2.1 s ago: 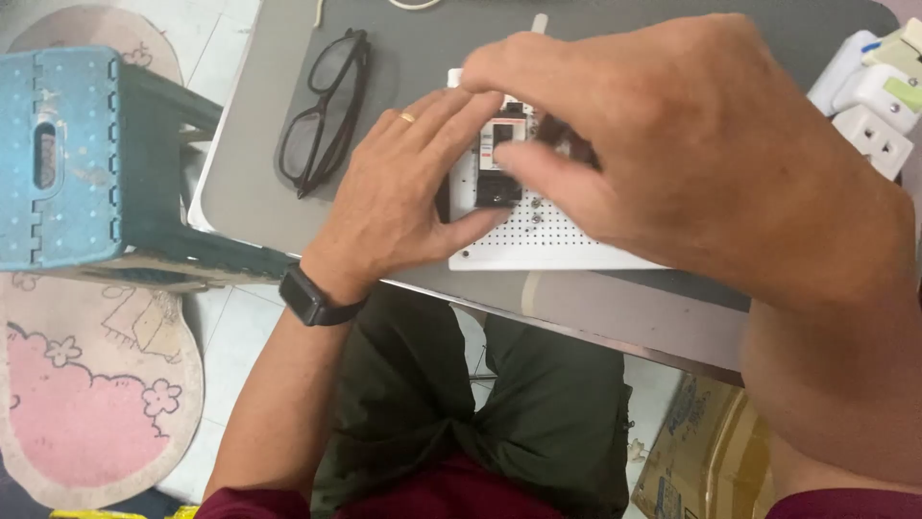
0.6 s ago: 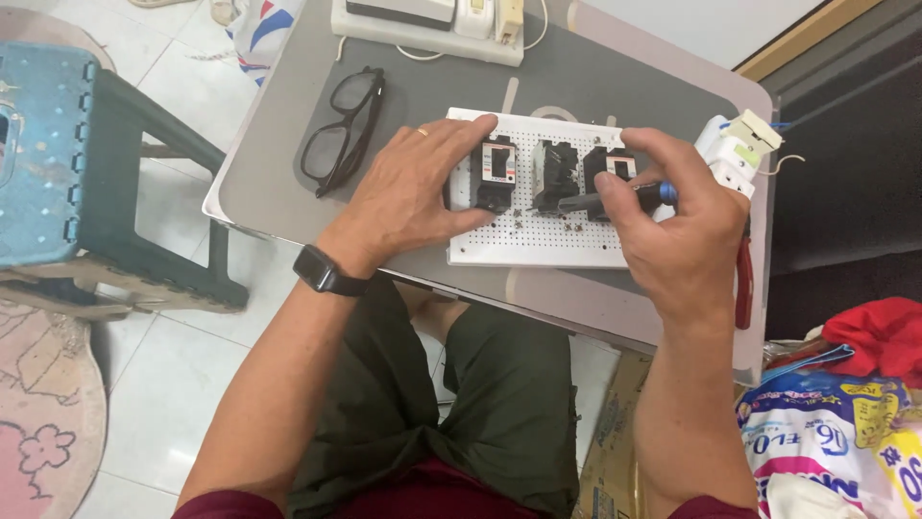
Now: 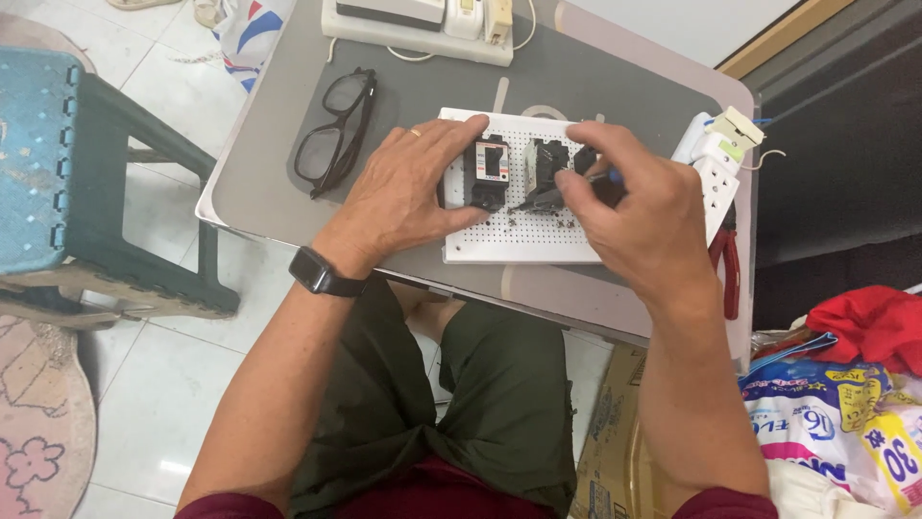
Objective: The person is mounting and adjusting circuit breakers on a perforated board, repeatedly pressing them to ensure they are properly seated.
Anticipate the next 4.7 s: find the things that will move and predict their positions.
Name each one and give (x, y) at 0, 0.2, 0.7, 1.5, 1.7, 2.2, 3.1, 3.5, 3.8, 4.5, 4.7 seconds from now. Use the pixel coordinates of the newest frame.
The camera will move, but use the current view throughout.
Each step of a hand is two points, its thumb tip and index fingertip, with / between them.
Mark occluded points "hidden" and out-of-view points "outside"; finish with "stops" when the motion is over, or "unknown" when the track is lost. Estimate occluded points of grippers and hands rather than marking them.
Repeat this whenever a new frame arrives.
black and blue screwdriver: (573, 182) (549, 178) (540, 179) (550, 179) (553, 175) (558, 171) (566, 164) (558, 172) stops
right hand: (568, 173)/(571, 138) (533, 152)/(547, 144) (543, 144)/(532, 142) (545, 155)/(538, 145) (547, 163)/(539, 142) (534, 148)/(546, 135) (539, 153)/(557, 123) (538, 151)/(552, 131) (553, 168)/(532, 126) (555, 166)/(548, 156) (527, 155)/(557, 160)

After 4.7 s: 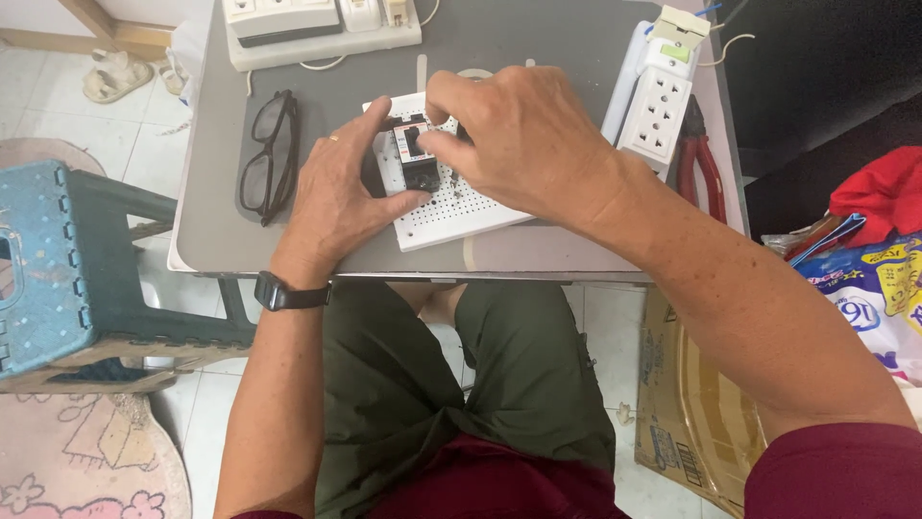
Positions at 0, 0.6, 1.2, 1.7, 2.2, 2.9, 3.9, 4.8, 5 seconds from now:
white perforated board with circuit breakers: (458, 166) (457, 166) (459, 163) (471, 162) (471, 162) (472, 163) (472, 163) (468, 139) (469, 137)
black and blue screwdriver: (461, 136) (453, 142) (466, 130) (526, 96) (521, 113) (501, 140) (504, 113) (495, 87) (488, 93)
left hand: (426, 196)/(384, 102) (422, 197)/(387, 100) (424, 195)/(385, 104) (426, 195)/(384, 102) (427, 196)/(384, 101) (430, 196)/(385, 103) (427, 196)/(384, 101) (415, 181)/(361, 77) (420, 181)/(369, 77)
right hand: (428, 126)/(458, 121) (459, 138)/(424, 107) (451, 123)/(439, 94) (507, 88)/(486, 48) (499, 106)/(486, 71) (511, 136)/(450, 108) (508, 114)/(450, 77) (477, 96)/(510, 105) (495, 107)/(482, 95)

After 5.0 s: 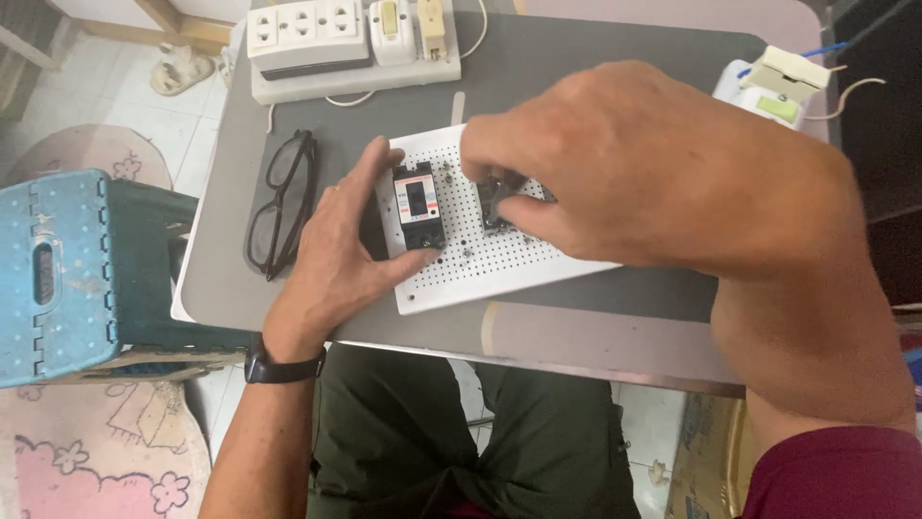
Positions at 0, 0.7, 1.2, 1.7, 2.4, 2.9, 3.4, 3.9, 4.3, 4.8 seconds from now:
white perforated board with circuit breakers: (494, 211) (518, 174) (494, 235) (495, 214) stops
left hand: (433, 255)/(381, 139) (450, 254)/(418, 191) (431, 261)/(383, 145) (435, 253)/(383, 143) (438, 255)/(386, 144) (435, 255)/(393, 149) stops
right hand: (520, 200)/(506, 184) (411, 203)/(407, 229) (482, 179)/(514, 173) (499, 157)/(547, 178) (496, 178)/(487, 171) (513, 179)/(482, 179) (511, 179)/(473, 171) (547, 193)/(485, 193) (534, 192)/(532, 185) (518, 196)/(551, 204)

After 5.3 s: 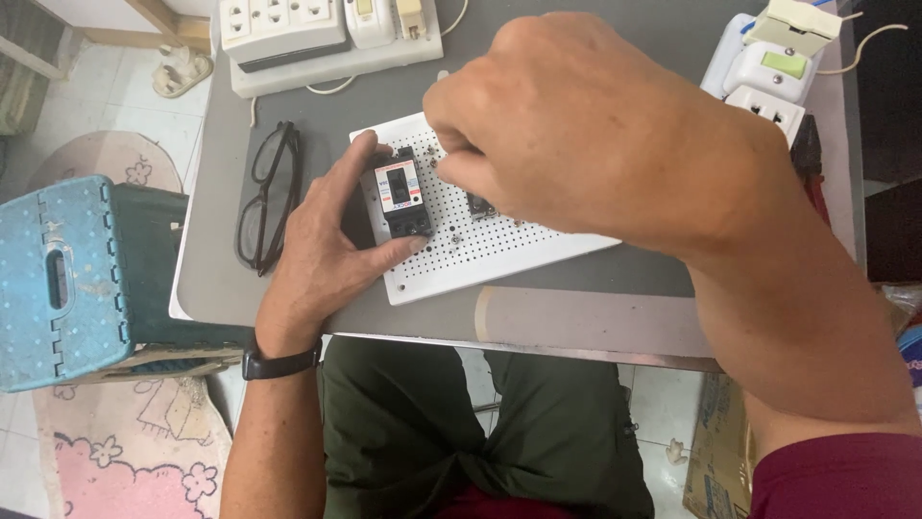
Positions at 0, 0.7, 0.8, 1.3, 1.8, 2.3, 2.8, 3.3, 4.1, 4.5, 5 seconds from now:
right hand: (449, 160)/(513, 166) (480, 158)/(473, 169) (458, 157)/(508, 161) (512, 174)/(463, 190) (478, 154)/(449, 147) (475, 152)/(447, 141) (499, 159)/(482, 175) (449, 158)/(469, 148) (466, 157)/(461, 149) (462, 160)/(461, 153) (519, 164)/(461, 181)

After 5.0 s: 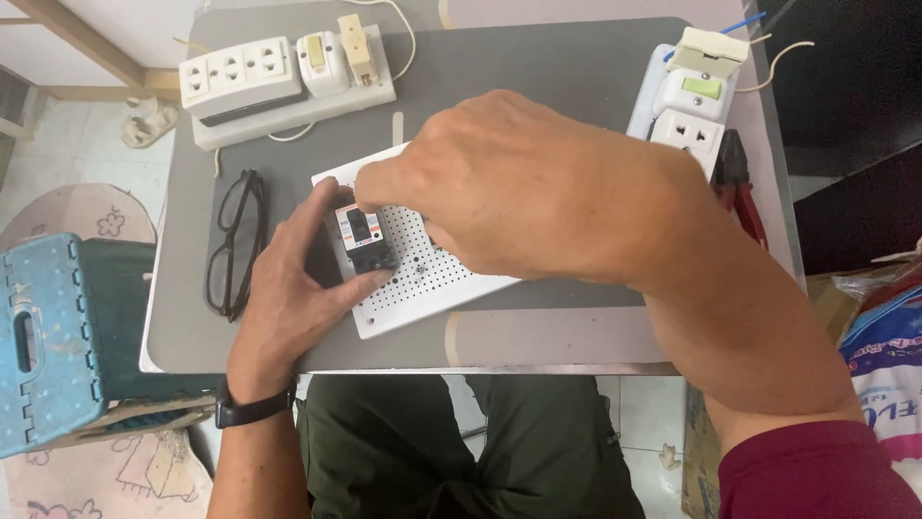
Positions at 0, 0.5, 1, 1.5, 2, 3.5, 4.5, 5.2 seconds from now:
right hand: (461, 197)/(410, 216) (418, 198)/(394, 192) (449, 197)/(445, 210) (430, 187)/(409, 202) (408, 199)/(468, 199) (438, 192)/(414, 210) (408, 219)/(379, 201) (394, 231)/(351, 181)

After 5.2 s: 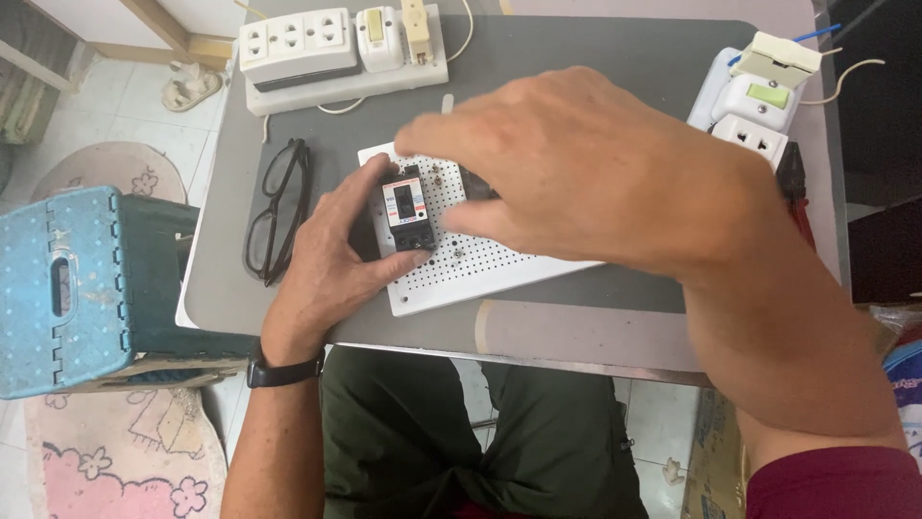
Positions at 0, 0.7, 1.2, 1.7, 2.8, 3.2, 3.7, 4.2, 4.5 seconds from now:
right hand: (453, 211)/(414, 157) (484, 190)/(438, 211) (478, 176)/(452, 163) (524, 180)/(536, 182) (507, 184)/(480, 199) (485, 180)/(450, 169) (448, 169)/(491, 184) (478, 169)/(455, 172) (444, 163)/(495, 170)

